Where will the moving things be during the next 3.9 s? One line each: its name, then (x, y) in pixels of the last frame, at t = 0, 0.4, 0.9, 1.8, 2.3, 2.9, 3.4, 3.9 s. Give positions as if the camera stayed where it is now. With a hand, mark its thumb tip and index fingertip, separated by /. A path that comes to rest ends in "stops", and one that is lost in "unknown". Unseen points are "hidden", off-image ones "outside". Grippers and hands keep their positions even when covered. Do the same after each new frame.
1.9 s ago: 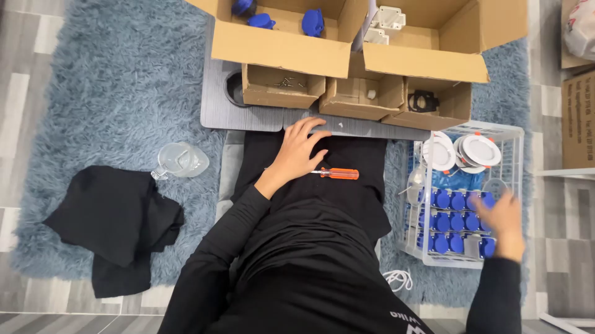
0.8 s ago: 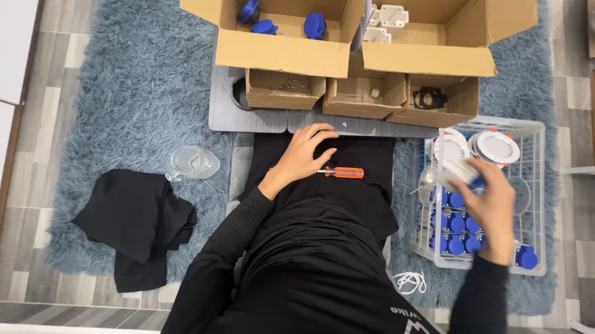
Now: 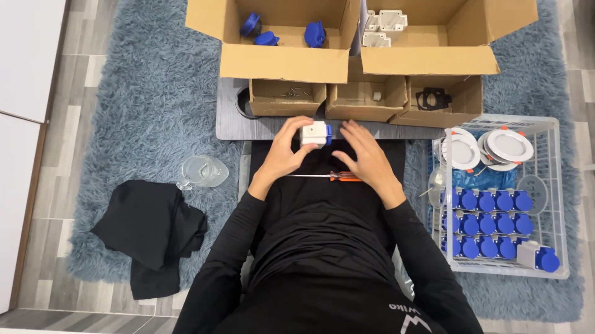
left hand: (318, 145)/(313, 123) (315, 140)/(316, 121) (311, 131)/(316, 124) (310, 133)/(311, 125) (313, 135)/(315, 126) (320, 127)/(311, 121) (313, 130)/(319, 127) (330, 126)/(330, 120)
right hand: (333, 151)/(341, 128) (351, 152)/(357, 133) (362, 145)/(365, 132) (308, 148)/(318, 121) stops

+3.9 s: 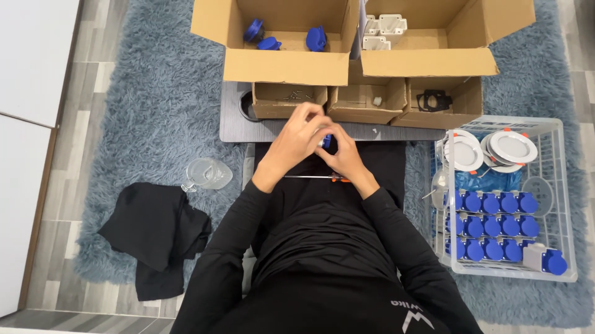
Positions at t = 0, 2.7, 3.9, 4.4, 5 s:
orange-handled screwdriver: (333, 177) (333, 177) (372, 170) (386, 155) (383, 152)
left hand: (332, 127)/(332, 121) (322, 147)/(319, 135) stops

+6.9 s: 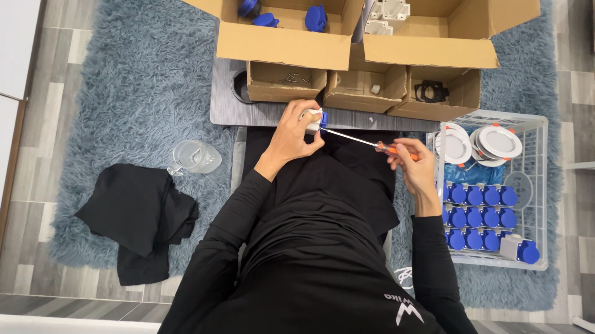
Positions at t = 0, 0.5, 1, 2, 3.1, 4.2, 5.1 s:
right hand: (400, 145)/(398, 138) (401, 142)/(399, 134) (400, 144)/(400, 134) (399, 142)/(396, 135) (399, 145)/(403, 133) (407, 141)/(407, 135) (411, 134)/(403, 132)

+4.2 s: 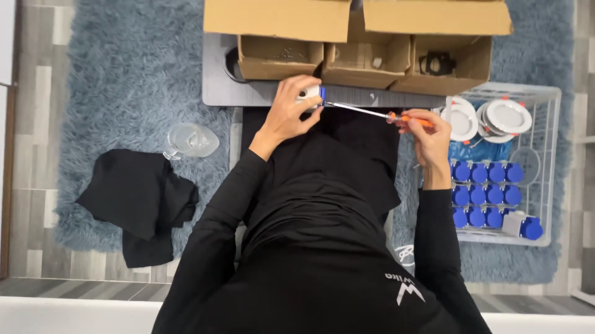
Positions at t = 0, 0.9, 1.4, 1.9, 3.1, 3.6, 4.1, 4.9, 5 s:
right hand: (411, 118)/(411, 112) (414, 111)/(406, 108) (408, 120)/(409, 113) (412, 122)/(412, 114) (424, 111)/(418, 107) (419, 113)/(413, 109) (418, 109)/(401, 111) (401, 116)/(400, 108) (398, 120)/(403, 106)

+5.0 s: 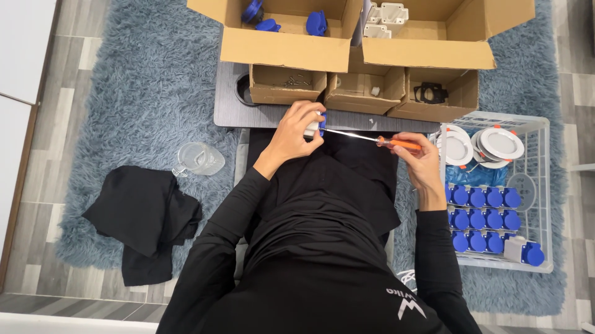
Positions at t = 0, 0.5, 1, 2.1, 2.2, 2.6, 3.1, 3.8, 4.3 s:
right hand: (394, 146)/(399, 134) (396, 141)/(396, 132) (397, 142)/(392, 139) (399, 139)/(395, 133) (406, 132)/(395, 134) (402, 145)/(403, 140) (410, 129)/(395, 132) (398, 139)/(394, 131) (396, 134)/(395, 140)

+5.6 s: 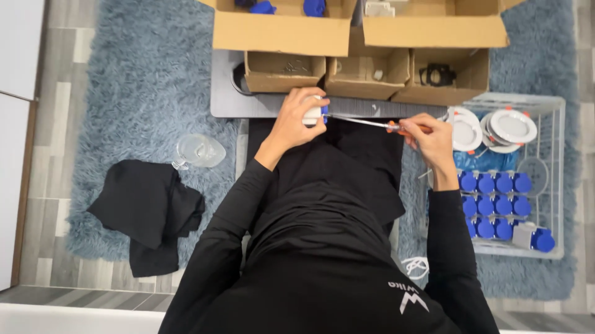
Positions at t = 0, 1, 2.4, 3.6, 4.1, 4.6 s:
orange-handled screwdriver: (387, 125) (388, 117) (393, 115) (397, 107) stops
left hand: (324, 120)/(329, 103) (325, 114)/(330, 97) (327, 108)/(330, 99) (329, 106)/(327, 85) (329, 113)/(325, 82) (329, 115)/(329, 93)
right hand: (406, 121)/(403, 122) (400, 127)/(407, 109) (418, 119)/(416, 111) (426, 115)/(423, 103) (432, 110)/(427, 100) (434, 109)/(427, 103)

